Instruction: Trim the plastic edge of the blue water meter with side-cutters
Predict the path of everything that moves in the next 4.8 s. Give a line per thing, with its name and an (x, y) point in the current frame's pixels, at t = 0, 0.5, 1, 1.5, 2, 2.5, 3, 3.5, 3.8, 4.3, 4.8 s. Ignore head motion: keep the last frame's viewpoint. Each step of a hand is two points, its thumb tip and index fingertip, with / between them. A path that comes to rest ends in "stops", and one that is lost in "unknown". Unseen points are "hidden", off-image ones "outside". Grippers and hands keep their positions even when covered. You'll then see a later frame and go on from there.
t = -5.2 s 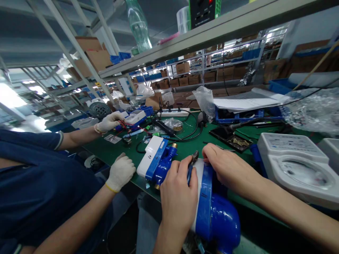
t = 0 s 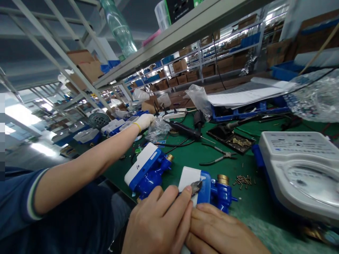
blue-handled side-cutters: (190, 192) (192, 189) (192, 188) (192, 185) (192, 184) (192, 185) (190, 185) (192, 184) (194, 187) stops
left hand: (187, 202)/(193, 186) (189, 202)/(193, 186) (188, 202)/(193, 188) (189, 200)/(193, 187) (188, 199)/(193, 186) (188, 198)/(193, 187) (187, 197)/(192, 185) (189, 197)/(194, 185) (190, 195)/(195, 185) (190, 198)/(195, 187) (193, 197)/(197, 188)
right hand: (192, 235)/(182, 228) (191, 250)/(177, 227) outside/(178, 233) outside/(180, 231) outside/(176, 232) outside/(179, 234) outside/(178, 230) outside/(179, 232) outside/(179, 231) outside/(178, 231) outside/(180, 233)

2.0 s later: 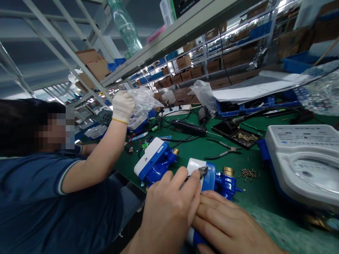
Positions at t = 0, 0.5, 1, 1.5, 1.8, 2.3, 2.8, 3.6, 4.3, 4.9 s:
blue-handled side-cutters: (197, 175) (196, 176) (195, 176) (196, 175) (199, 177) (199, 179) (200, 179) (199, 180) (199, 179) (184, 177)
left hand: (193, 188)/(198, 177) (193, 187)/(198, 177) (192, 186)/(197, 176) (194, 186)/(198, 176) (195, 184)/(200, 176) (195, 187)/(200, 178) (198, 186)/(201, 178) (197, 186)/(202, 176) (196, 186)/(202, 176) (185, 183)/(189, 170)
right hand: (197, 238)/(182, 216) (199, 240)/(185, 218) (198, 236)/(184, 215) (198, 239)/(185, 216) (198, 238)/(185, 216) (197, 241)/(184, 215) (199, 239)/(186, 218) (195, 241)/(185, 219) (197, 244)/(183, 216) (214, 176)/(205, 170)

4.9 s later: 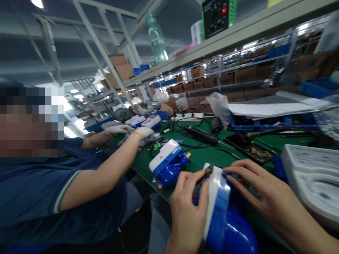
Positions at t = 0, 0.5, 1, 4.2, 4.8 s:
blue-handled side-cutters: (204, 178) (208, 179) (203, 178) (197, 186) (206, 177)
left hand: (204, 183)/(209, 172) (209, 186)/(207, 175) (203, 184)/(201, 170) (195, 192)/(202, 180) (203, 185)/(210, 178)

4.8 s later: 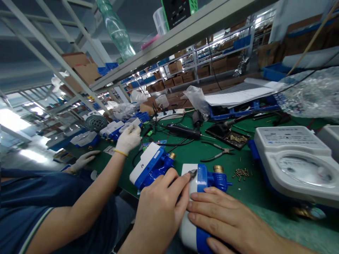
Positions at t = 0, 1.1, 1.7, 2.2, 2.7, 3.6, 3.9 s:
blue-handled side-cutters: (187, 177) (186, 181) (187, 176) (188, 178) (190, 180) (179, 183) (180, 183)
left hand: (185, 187)/(191, 177) (184, 186)/(190, 176) (185, 185)/(190, 175) (186, 186)/(191, 176) (188, 187)/(194, 177) (179, 188)/(179, 174) (181, 191)/(179, 174)
right hand: (209, 237)/(189, 219) (211, 233)/(189, 221) (207, 237)/(185, 220) (210, 233)/(188, 221) (211, 235)/(188, 219) (208, 178)/(200, 167) (197, 167)/(197, 169)

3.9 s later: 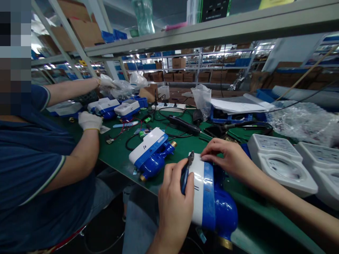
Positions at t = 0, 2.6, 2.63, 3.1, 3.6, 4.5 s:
blue-handled side-cutters: (188, 166) (187, 179) (187, 178) (185, 182) (193, 176) (192, 173)
left hand: (189, 173)/(188, 159) (185, 186)/(187, 172) (184, 187)/(187, 173) (182, 190)/(186, 175) (187, 187)/(195, 173) (188, 180)/(194, 168)

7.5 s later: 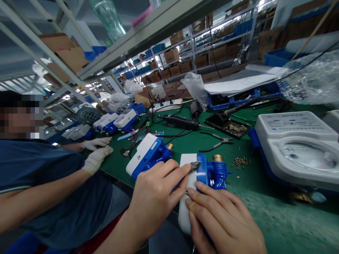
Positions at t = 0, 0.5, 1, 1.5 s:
blue-handled side-cutters: (189, 169) (183, 179) (189, 223) (184, 209)
left hand: (186, 177)/(192, 168) (176, 192)/(183, 176) (177, 240)/(193, 230) (171, 222)/(183, 212)
right hand: (199, 208)/(186, 201) (201, 219)/(189, 206) (209, 225)/(202, 218) (228, 215)/(224, 219)

